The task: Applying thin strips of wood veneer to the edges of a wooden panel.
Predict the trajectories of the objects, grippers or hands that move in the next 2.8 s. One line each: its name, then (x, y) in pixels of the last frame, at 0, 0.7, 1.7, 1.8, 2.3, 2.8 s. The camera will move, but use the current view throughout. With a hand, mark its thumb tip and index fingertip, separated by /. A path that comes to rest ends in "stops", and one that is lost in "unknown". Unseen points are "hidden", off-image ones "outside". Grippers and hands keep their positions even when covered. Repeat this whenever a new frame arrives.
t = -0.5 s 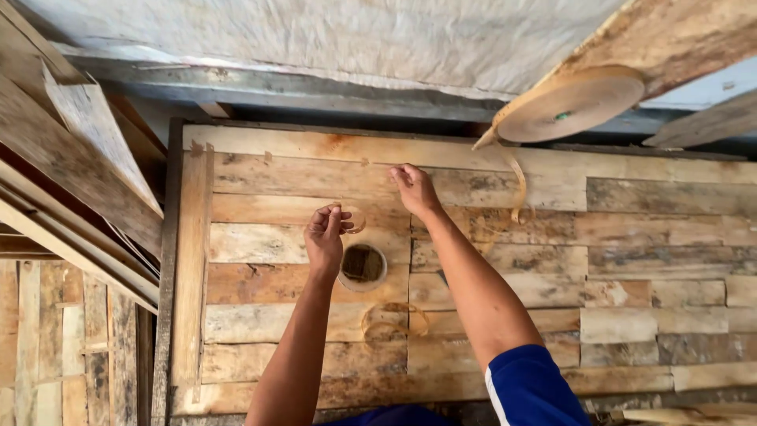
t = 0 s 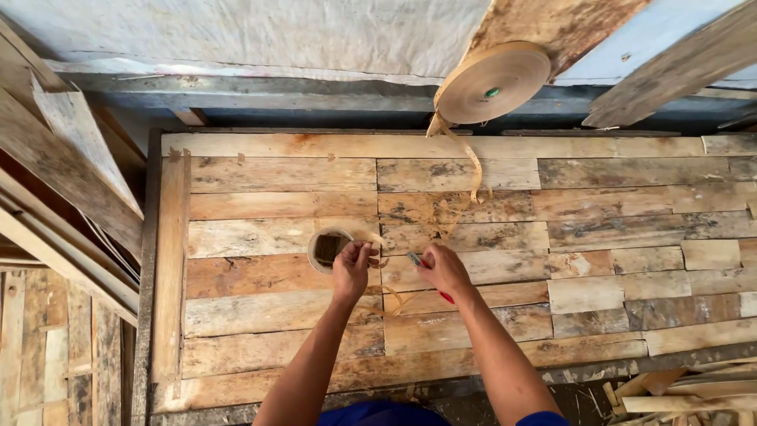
red utility knife: (431, 276) (429, 232) (404, 193) stops
loose thin strip of tan veneer tape: (378, 251) (394, 281) (389, 285) stops
left hand: (366, 243)/(372, 245) (384, 238)/(383, 243) (389, 214)/(385, 212) stops
right hand: (415, 264)/(427, 256) (423, 246)/(429, 239) (412, 207)/(407, 186) stops

